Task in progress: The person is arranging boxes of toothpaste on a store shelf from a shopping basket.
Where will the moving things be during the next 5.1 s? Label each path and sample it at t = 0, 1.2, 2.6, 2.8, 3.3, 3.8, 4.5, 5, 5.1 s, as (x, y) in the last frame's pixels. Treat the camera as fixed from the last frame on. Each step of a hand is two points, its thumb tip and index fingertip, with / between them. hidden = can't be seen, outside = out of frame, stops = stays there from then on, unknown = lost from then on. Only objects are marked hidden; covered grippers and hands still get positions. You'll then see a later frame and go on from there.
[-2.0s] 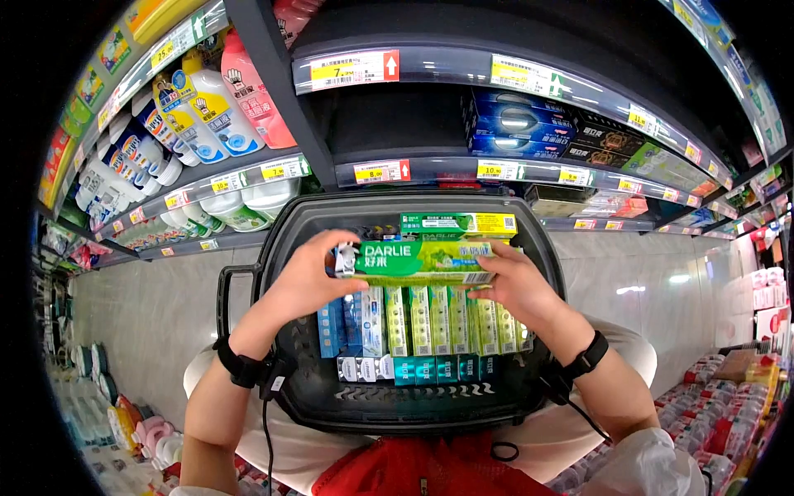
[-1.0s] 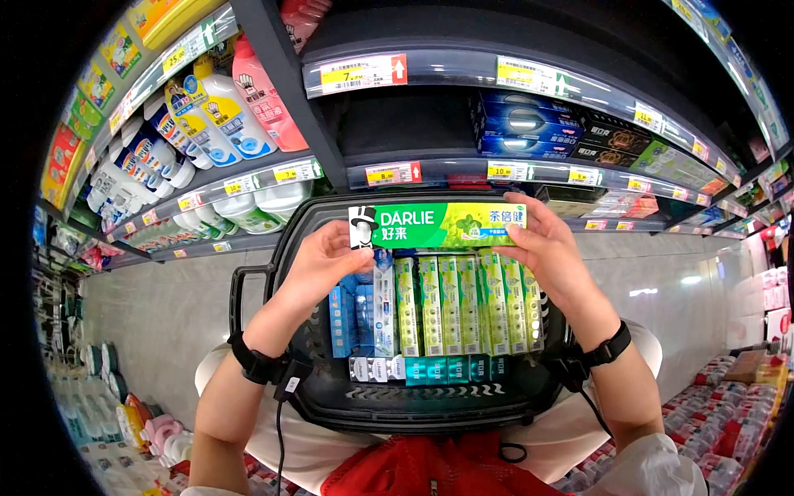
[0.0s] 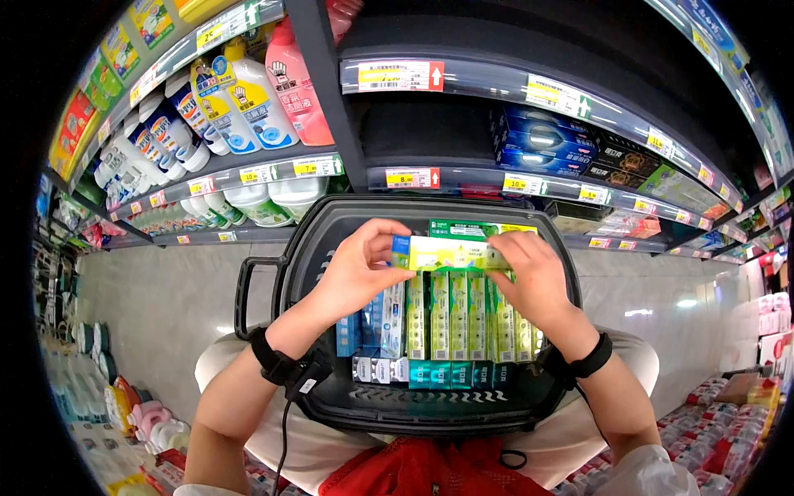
green Darlie toothpaste box: (449, 254) (412, 151) (415, 149) (413, 151) (432, 152) (438, 152) stops
left hand: (410, 272)/(407, 234) (307, 189)/(321, 171) (354, 201)/(367, 192) (344, 201)/(357, 191) unknown
right hand: (495, 273)/(490, 242) (437, 151)/(429, 134) (450, 141)/(433, 118) (436, 148)/(420, 129) (457, 150)/(438, 135) (449, 157)/(441, 125) (494, 336)/(495, 309) (514, 330)/(515, 329) (494, 334)/(509, 328)

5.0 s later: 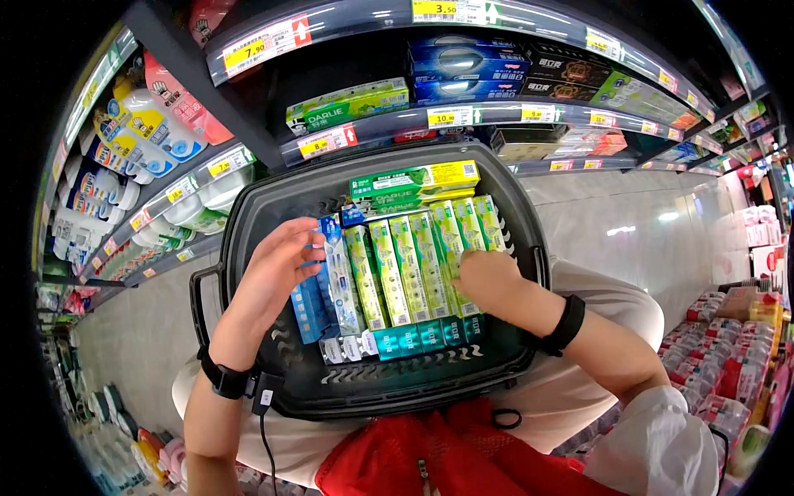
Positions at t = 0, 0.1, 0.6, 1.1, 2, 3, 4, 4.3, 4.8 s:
green Darlie toothpaste box: (452, 250) (448, 257) (399, 291) (369, 225) (339, 167) (344, 183) (387, 188) (392, 185) (387, 194)
left hand: (302, 231)/(315, 220) (302, 233)/(315, 222) (289, 232)/(303, 220) (266, 210)/(288, 206) (235, 203)/(255, 178) (260, 209)/(276, 187) unknown
right hand: (472, 280)/(473, 278) (449, 288)/(466, 279) (415, 294)/(437, 280) (393, 213)/(385, 203) (452, 116)/(429, 127) (448, 135)/(430, 135) (430, 192)/(421, 161) (435, 190)/(428, 157) unknown

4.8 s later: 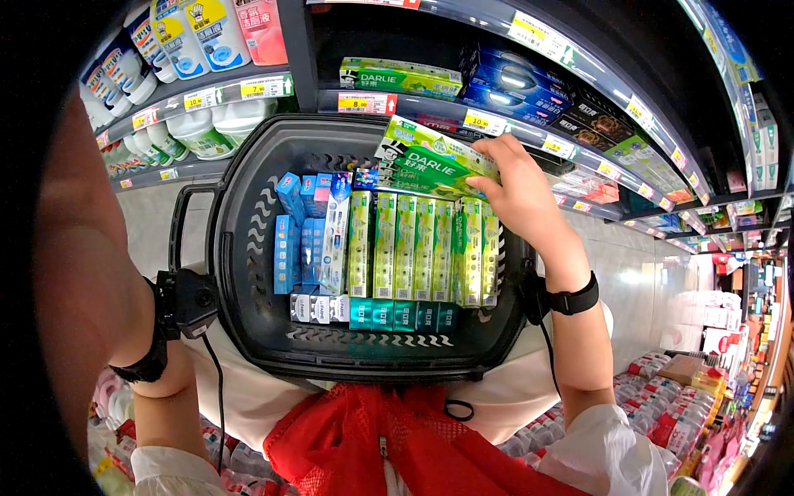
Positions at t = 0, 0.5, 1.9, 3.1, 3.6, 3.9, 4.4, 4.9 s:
green Darlie toothpaste box: (431, 168) (423, 173) (387, 87) (387, 72) (396, 76) stops
green Darlie toothpaste box: (469, 252) (469, 252) (469, 252) (469, 252) (469, 252) (469, 252) (437, 261) (382, 190)

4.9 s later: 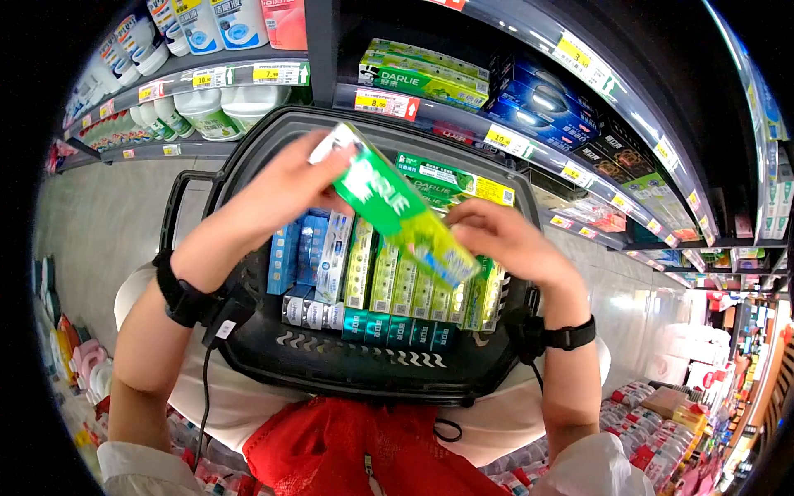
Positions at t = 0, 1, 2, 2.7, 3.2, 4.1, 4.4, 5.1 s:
green Darlie toothpaste box: (395, 205) (419, 219) (412, 216) (424, 200) (432, 236) (444, 242) (439, 236) (432, 213)
left hand: (352, 140)/(360, 146) (352, 208)/(318, 224) (345, 202)/(316, 220) (306, 143)/(336, 200) (312, 177)/(306, 201) (311, 176)/(301, 209) (307, 183)/(313, 183) (315, 153)/(320, 200)
right hand: (455, 227)/(449, 222) (542, 185)/(497, 189) unknown

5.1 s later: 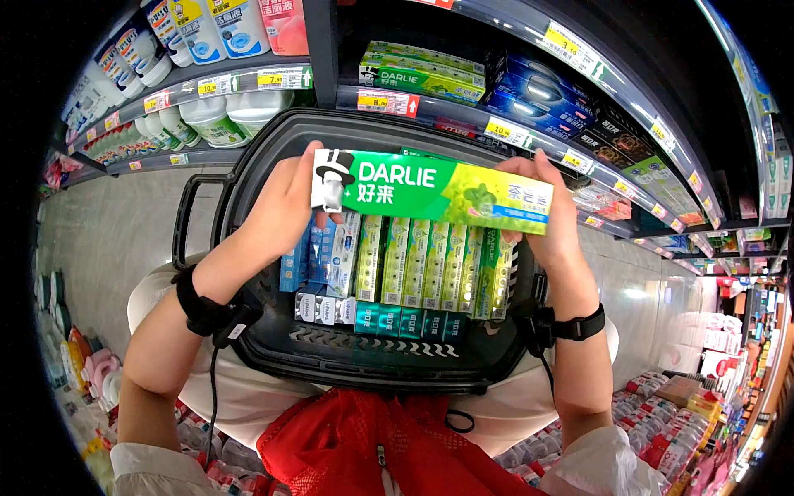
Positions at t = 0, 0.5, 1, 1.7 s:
green Darlie toothpaste box: (432, 190) (417, 191) (414, 207) (396, 197)
left hand: (322, 147)/(329, 192) (352, 162)/(361, 171) (363, 184)/(364, 179) (286, 100)/(316, 97)
right hand: (543, 148)/(498, 173) (492, 172)/(476, 181) (472, 212)/(462, 195) (410, 226)/(427, 184)

